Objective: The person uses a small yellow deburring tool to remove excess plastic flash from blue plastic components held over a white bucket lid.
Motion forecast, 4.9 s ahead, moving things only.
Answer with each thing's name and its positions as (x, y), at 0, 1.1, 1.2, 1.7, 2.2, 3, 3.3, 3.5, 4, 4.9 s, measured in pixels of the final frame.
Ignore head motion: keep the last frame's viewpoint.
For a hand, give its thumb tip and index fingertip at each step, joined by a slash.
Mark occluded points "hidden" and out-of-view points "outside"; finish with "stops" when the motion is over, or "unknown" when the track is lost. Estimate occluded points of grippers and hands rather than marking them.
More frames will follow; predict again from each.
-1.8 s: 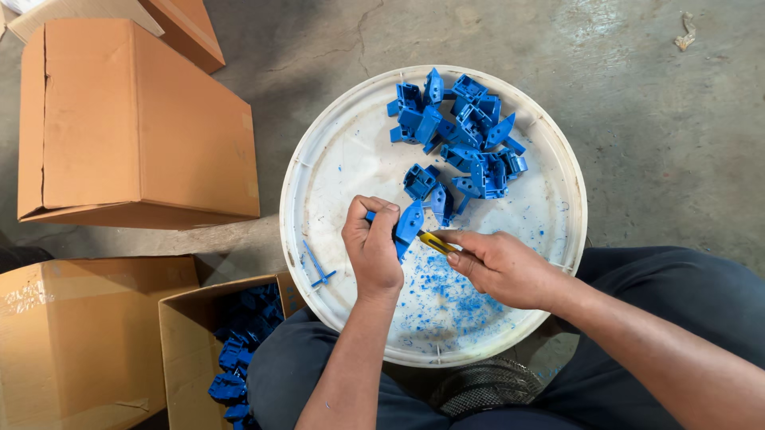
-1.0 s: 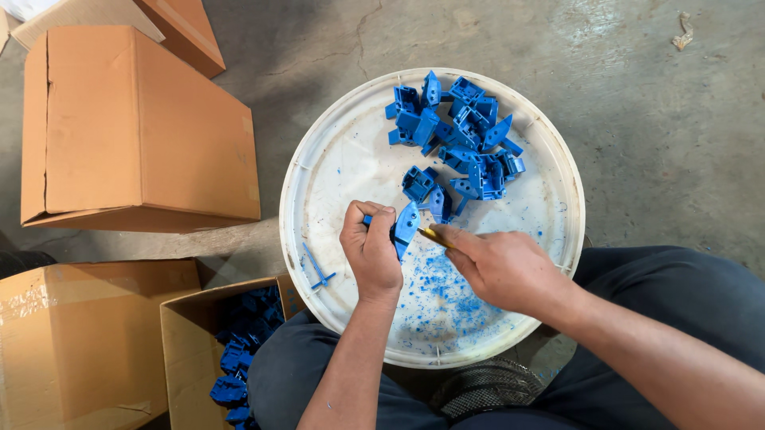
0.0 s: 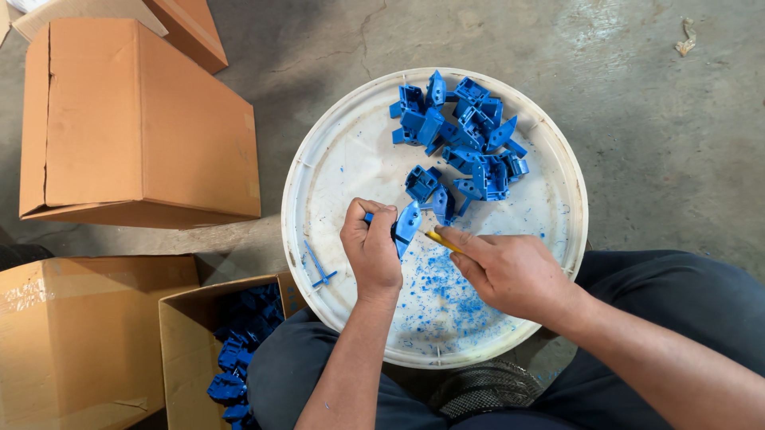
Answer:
blue plastic component: (402, 226) (405, 220) (410, 214) (398, 224) (399, 227) (401, 229) (402, 232) (401, 233) (410, 231) (416, 236)
yellow utility knife: (442, 241) (446, 243) (458, 228) (439, 245) (431, 263) (438, 254) (451, 255) (457, 253) (437, 259) (446, 261)
left hand: (389, 208)/(389, 218) (399, 204)/(388, 193) (401, 208)/(389, 193) (389, 205)/(382, 210) (388, 209)/(381, 214) (389, 211)/(386, 217) (390, 215)/(381, 219) (390, 215)/(382, 219) (398, 211)/(389, 218) (399, 215)/(397, 223)
right hand: (456, 261)/(441, 230) (451, 261)/(431, 223) (458, 247)/(446, 205) (456, 264)/(432, 230) (443, 281)/(420, 250) (447, 271)/(424, 236) (455, 273)/(432, 237) (462, 270)/(442, 234) (461, 279)/(439, 249) (462, 276)/(439, 249)

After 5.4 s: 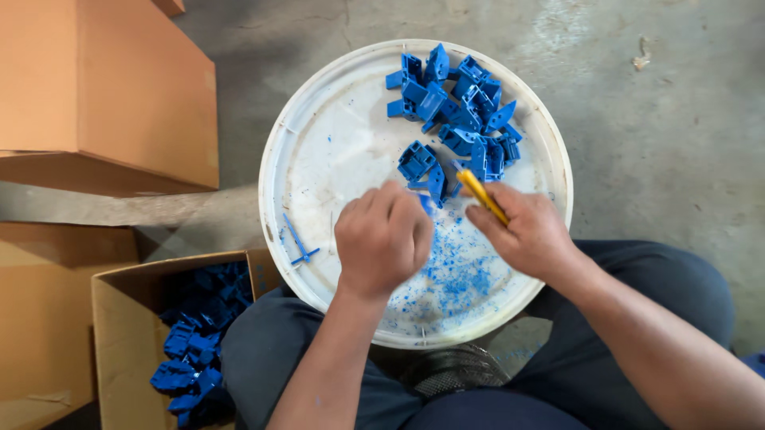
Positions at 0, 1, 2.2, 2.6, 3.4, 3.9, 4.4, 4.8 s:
blue plastic component: (424, 205) (435, 270) (444, 288) (442, 286) (439, 278) stops
yellow utility knife: (478, 191) (489, 254) (466, 297) (463, 296) (461, 285) (461, 276) (464, 281) (463, 283)
left hand: (415, 208)/(409, 219) (459, 308)/(446, 255) (462, 323)/(460, 279) (459, 321)/(458, 278) (470, 304)/(456, 269) (477, 292)/(452, 260) (471, 295)/(449, 261) (479, 299)/(453, 267)
right hand: (472, 212)/(469, 196) (486, 275)/(473, 248) (474, 306)/(472, 286) (471, 304)/(469, 285) (473, 294)/(468, 276) (477, 289)/(466, 268) (474, 292)/(467, 278) (474, 293)/(466, 276)

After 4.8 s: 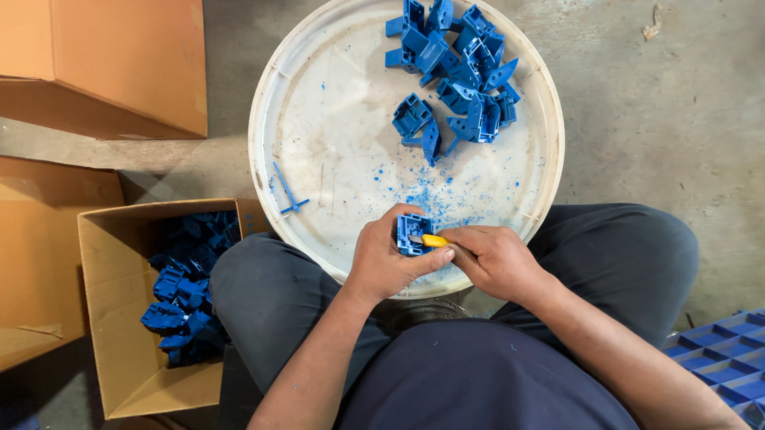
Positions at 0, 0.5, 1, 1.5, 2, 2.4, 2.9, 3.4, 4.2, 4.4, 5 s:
left hand: (450, 257)/(428, 225) (450, 252)/(422, 222) (450, 246)/(423, 216) (445, 260)/(431, 223) (443, 264)/(432, 225) (442, 263)/(431, 225) (443, 260)/(430, 224) (436, 251)/(420, 214) (432, 254)/(427, 221) stops
right hand: (446, 252)/(439, 235) (446, 250)/(440, 233) (448, 244)/(439, 230) (453, 249)/(449, 239) (452, 252)/(449, 240) (451, 252)/(448, 240) (448, 251)/(445, 237) (455, 242)/(449, 237) (450, 244)/(453, 244) (452, 244)/(453, 241) (446, 248)/(443, 240)

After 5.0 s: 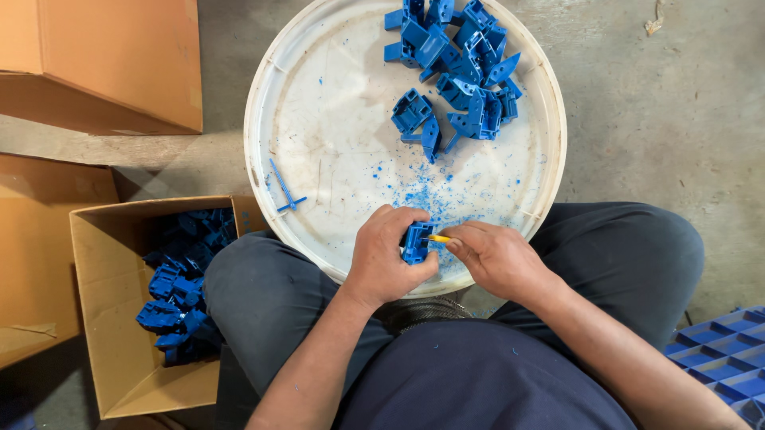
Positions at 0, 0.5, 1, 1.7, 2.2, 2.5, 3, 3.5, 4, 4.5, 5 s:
yellow utility knife: (442, 239) (437, 229) (435, 233) (431, 238) (433, 230) (433, 229) (438, 233) (436, 236) (434, 253) stops
left hand: (431, 251)/(427, 221) (447, 243)/(421, 216) (451, 248)/(422, 212) (447, 242)/(423, 219) (447, 241)/(423, 214) (447, 242)/(419, 209) (443, 246)/(422, 214) (442, 247)/(421, 216) (434, 266)/(430, 232) (431, 265)/(426, 227) (434, 276)/(429, 234)
right hand: (447, 244)/(443, 236) (452, 239)/(439, 212) (446, 236)/(444, 239) (442, 244)/(440, 246) (445, 239)/(443, 234) (445, 238)/(442, 239) (450, 242)/(439, 225) (447, 246)/(439, 227) (443, 257)/(436, 255) (446, 255)/(439, 238) (442, 260)/(438, 239)

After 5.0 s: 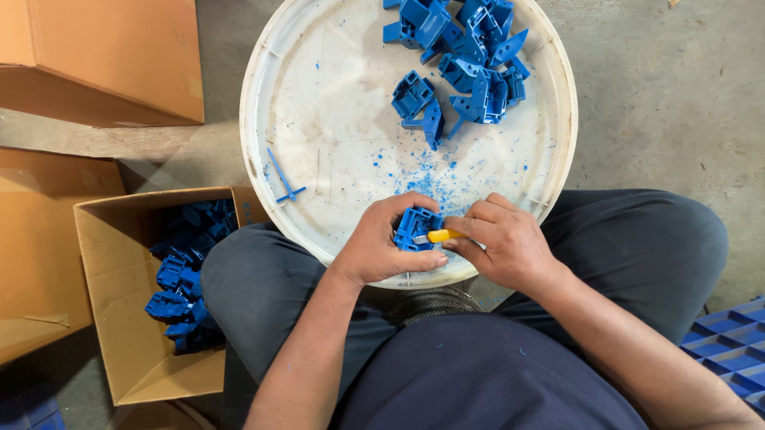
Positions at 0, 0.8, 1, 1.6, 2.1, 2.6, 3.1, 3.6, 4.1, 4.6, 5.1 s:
blue plastic component: (417, 228) (417, 225) (419, 228) (419, 230) (416, 231) (416, 230) (380, 223) (413, 239) (414, 231) (435, 196) (399, 215)
yellow utility knife: (445, 235) (443, 231) (446, 233) (441, 241) (441, 239) (442, 237) (464, 208) (471, 209) (491, 210) (495, 183) (465, 200)
left hand: (440, 263)/(436, 219) (447, 253)/(436, 214) (445, 257)/(437, 216) (442, 259)/(438, 219) (437, 260)/(434, 220) (439, 262)/(434, 221) (400, 237)/(376, 206) (449, 274)/(424, 216) (434, 251)/(421, 207) (405, 240)/(363, 183) (398, 193)/(400, 181)
right hand: (449, 246)/(445, 225) (452, 242)/(447, 221) (453, 242)/(450, 226) (448, 253)/(447, 236) (447, 252)/(448, 231) (451, 249)/(448, 227) (462, 219)/(465, 204) (461, 223)/(460, 204) (474, 225)/(468, 212) (460, 201)/(453, 169) (460, 197)/(434, 198)

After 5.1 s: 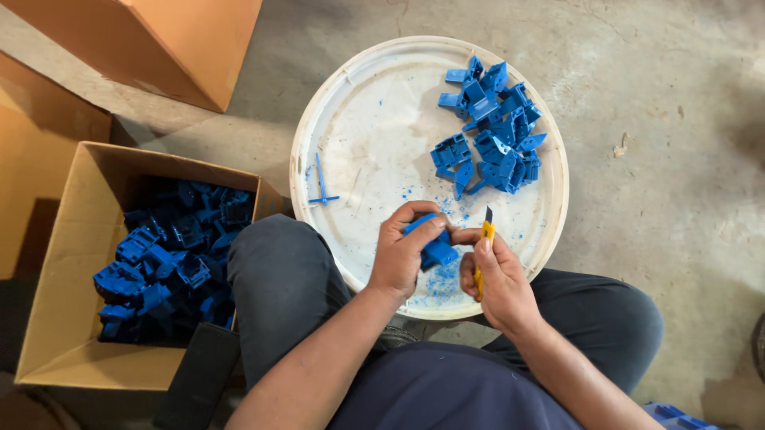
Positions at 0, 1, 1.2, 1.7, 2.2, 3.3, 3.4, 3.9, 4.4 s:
blue plastic component: (432, 240) (443, 249) (436, 253) (426, 244) (437, 261) (441, 264) (442, 264) (433, 263) (436, 268)
yellow utility knife: (485, 245) (461, 263) (453, 275) (480, 259) (475, 269) (475, 274) (474, 274) (479, 273) (474, 276)
left hand: (439, 221)/(440, 212) (462, 236)/(449, 227) (469, 245)/(450, 231) (421, 205)/(418, 215) (428, 213)/(429, 228) (433, 217)/(429, 230) (434, 217)/(430, 231) (432, 219)/(435, 225) (437, 224)/(445, 231)
right hand: (483, 240)/(457, 237) (463, 267)/(453, 272) (455, 276)/(455, 289) (474, 263)/(467, 249) (443, 274)/(463, 262) (446, 273)/(467, 270) (445, 273)/(467, 271) (448, 277)/(472, 277) (444, 281)/(471, 279)

